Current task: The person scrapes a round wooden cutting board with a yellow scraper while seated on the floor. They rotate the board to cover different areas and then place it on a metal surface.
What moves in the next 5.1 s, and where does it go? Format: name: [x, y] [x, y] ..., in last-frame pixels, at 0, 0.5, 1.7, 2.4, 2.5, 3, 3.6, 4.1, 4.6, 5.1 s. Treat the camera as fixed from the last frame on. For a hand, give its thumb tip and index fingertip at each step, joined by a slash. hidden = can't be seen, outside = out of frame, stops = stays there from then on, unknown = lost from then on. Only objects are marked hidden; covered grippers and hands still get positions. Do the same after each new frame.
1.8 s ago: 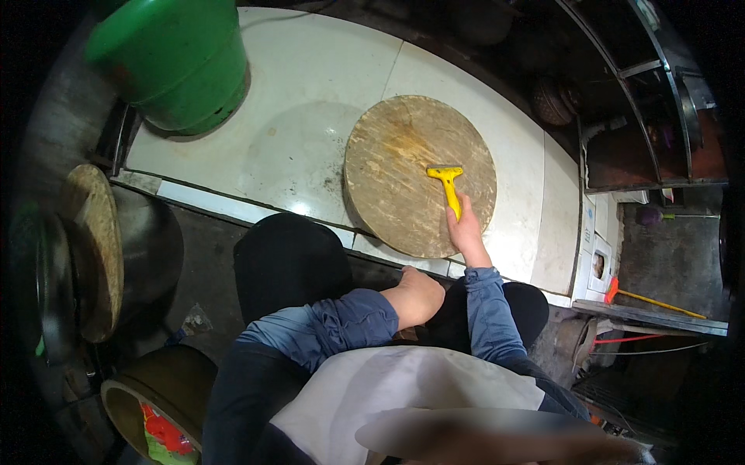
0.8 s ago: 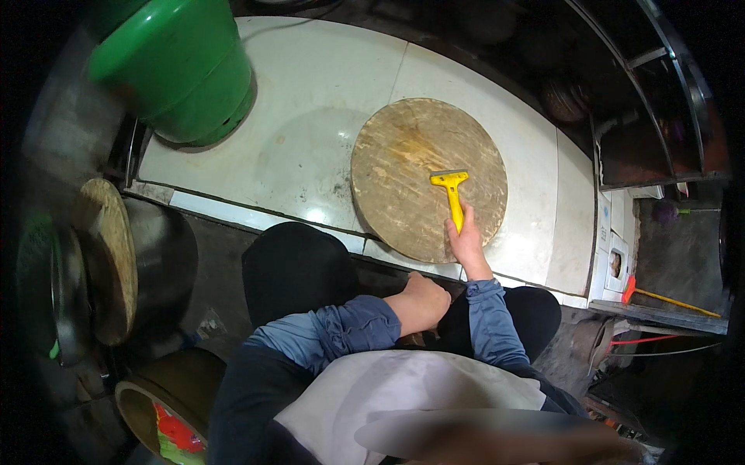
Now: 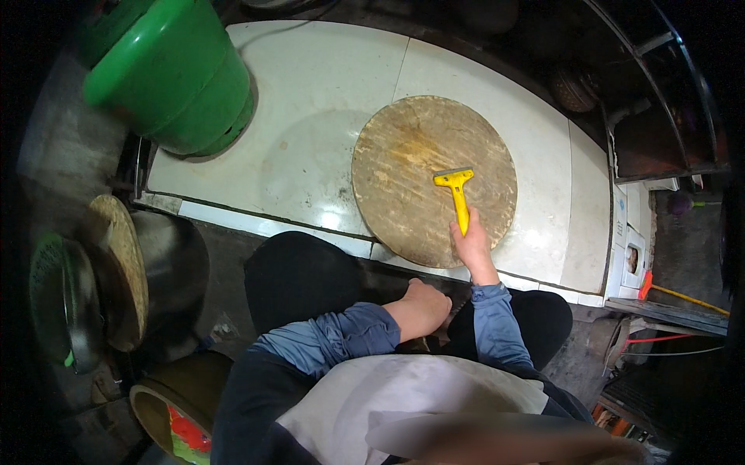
yellow scraper: [456, 189] [457, 197] [458, 136] [461, 156] [460, 173] [463, 179] [457, 163] [454, 171] [444, 158] [440, 133]
left hand: [436, 316]/[435, 312] [434, 313]/[433, 308] [439, 316]/[440, 308] [444, 314]/[444, 304] [439, 314]/[438, 305] [424, 267]/[432, 239] [417, 283]/[430, 241] [419, 284]/[433, 245] stops
right hand: [454, 223]/[468, 206] [459, 229]/[472, 203] [465, 156]/[469, 141] [468, 174]/[472, 158] [468, 193]/[473, 175] [467, 197]/[472, 180] [463, 184]/[465, 166] [458, 190]/[461, 169] [452, 176]/[455, 157] [448, 153]/[450, 136]

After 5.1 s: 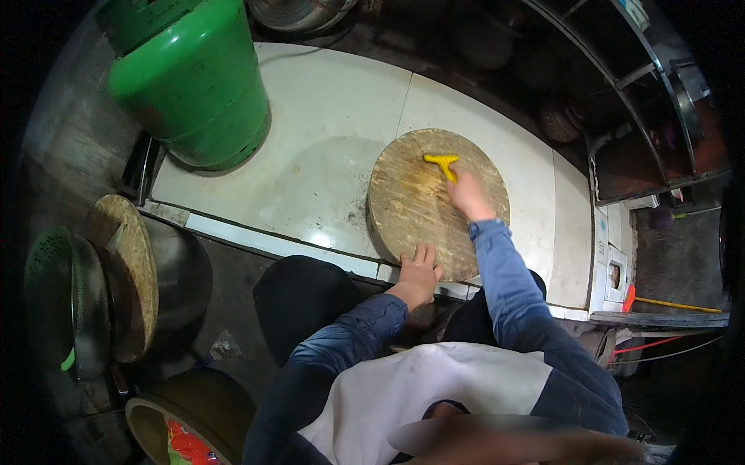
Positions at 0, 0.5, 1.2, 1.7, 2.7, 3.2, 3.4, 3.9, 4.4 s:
yellow scraper: [445, 166] [440, 153] [465, 174] [470, 177] [453, 201] [449, 174] [445, 192] [428, 182] [427, 199]
right hand: [451, 184]/[453, 169] [443, 172]/[446, 157] [469, 189]/[473, 178] [473, 192]/[477, 180] [456, 222]/[462, 203] [449, 193]/[456, 177] [449, 215]/[455, 194] [431, 206]/[437, 183] [431, 227]/[436, 202]

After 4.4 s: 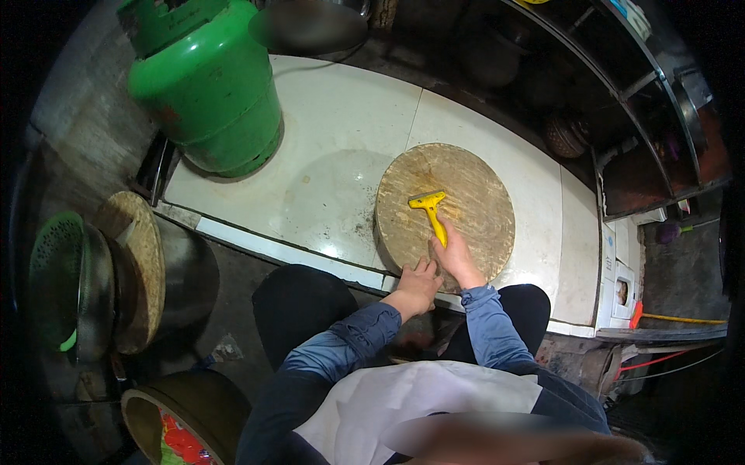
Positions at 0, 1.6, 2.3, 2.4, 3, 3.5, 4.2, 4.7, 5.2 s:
yellow scraper: [432, 212] [427, 206] [428, 207] [427, 207] [422, 199] [424, 202] [425, 205] [425, 175] [455, 164]
right hand: [435, 238]/[441, 214] [431, 234]/[437, 209] [429, 237]/[436, 212] [429, 236]/[437, 212] [423, 232]/[432, 206] [428, 232]/[434, 210] [432, 226]/[436, 207] [434, 195]/[437, 177] [459, 179]/[463, 167]

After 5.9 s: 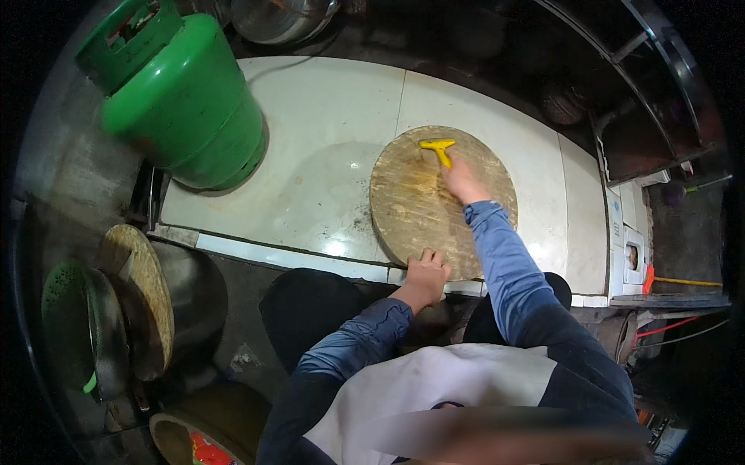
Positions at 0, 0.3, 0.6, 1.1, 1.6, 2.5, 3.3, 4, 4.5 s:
yellow scraper: [440, 150] [446, 216] [457, 234] [470, 258] [473, 260] [464, 190] [461, 202] [451, 199] [451, 194]
left hand: [441, 298]/[443, 270] [447, 294]/[452, 265] [444, 295]/[450, 263] [413, 292]/[420, 272] [415, 256]/[408, 256] [440, 278]/[430, 279] stops
right hand: [445, 167]/[448, 154] [451, 241]/[455, 218] [457, 262]/[464, 238] [469, 280]/[473, 264] [471, 282]/[476, 268] [475, 208]/[476, 197] [475, 218]/[475, 207] [463, 214]/[465, 203] [461, 207]/[463, 195]

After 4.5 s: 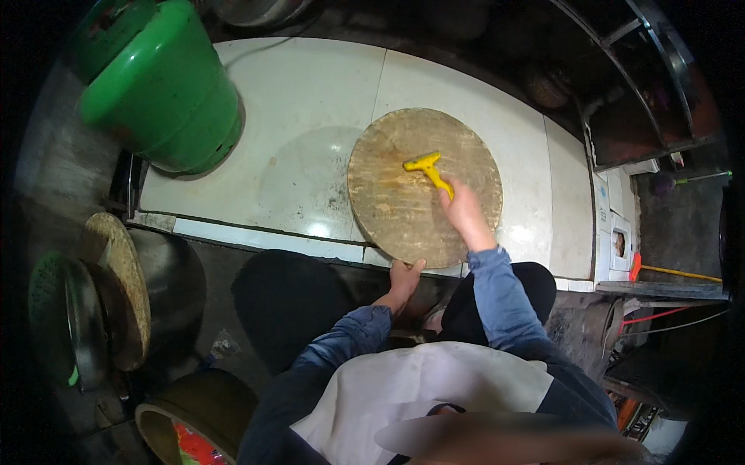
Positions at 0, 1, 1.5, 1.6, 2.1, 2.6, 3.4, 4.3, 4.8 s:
yellow scraper: [430, 170] [423, 156] [423, 149] [420, 148] [416, 156] [410, 173] [414, 139] [430, 143] [437, 144]
left hand: [421, 258]/[411, 259] [426, 261]/[418, 260] [429, 259]/[417, 257] [429, 258]/[417, 256] [431, 259]/[418, 252] stops
right hand: [441, 183]/[443, 171] [435, 176]/[439, 165] [435, 167]/[437, 156] [433, 167]/[436, 156] [430, 175]/[433, 162] [427, 194]/[429, 179] [426, 158]/[430, 145] [441, 162]/[445, 151] [447, 162]/[452, 153]

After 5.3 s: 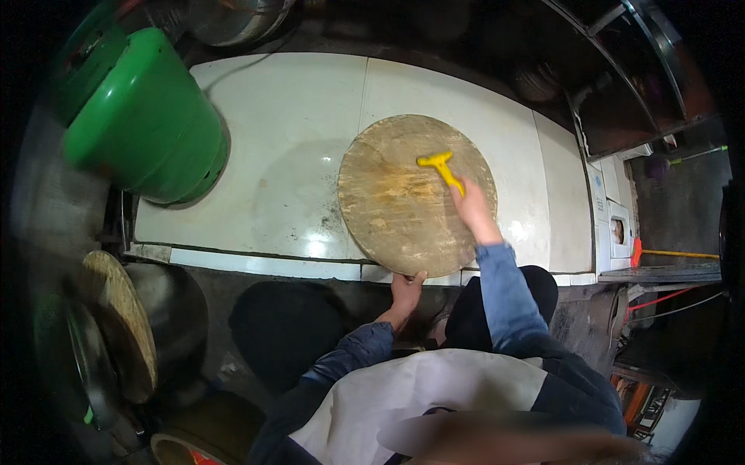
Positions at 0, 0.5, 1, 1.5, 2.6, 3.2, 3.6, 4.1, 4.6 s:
yellow scraper: [441, 167] [442, 169] [418, 159] [408, 187] [378, 217] [433, 280] [479, 275] [481, 271] [460, 263]
left hand: [424, 272]/[413, 267] [421, 271]/[411, 266] [422, 275]/[411, 268] [423, 271]/[415, 267] [421, 267]/[417, 267] [395, 333]/[388, 319] [389, 318]/[384, 305] [377, 221]/[361, 207] [355, 204]/[327, 200]
right hand: [452, 188]/[457, 177] [454, 191]/[457, 179] [429, 180]/[432, 167] [420, 206]/[423, 190] [399, 245]/[399, 225] [446, 300]/[447, 282] [487, 297]/[488, 286] [493, 292]/[492, 277] [480, 282]/[475, 268]

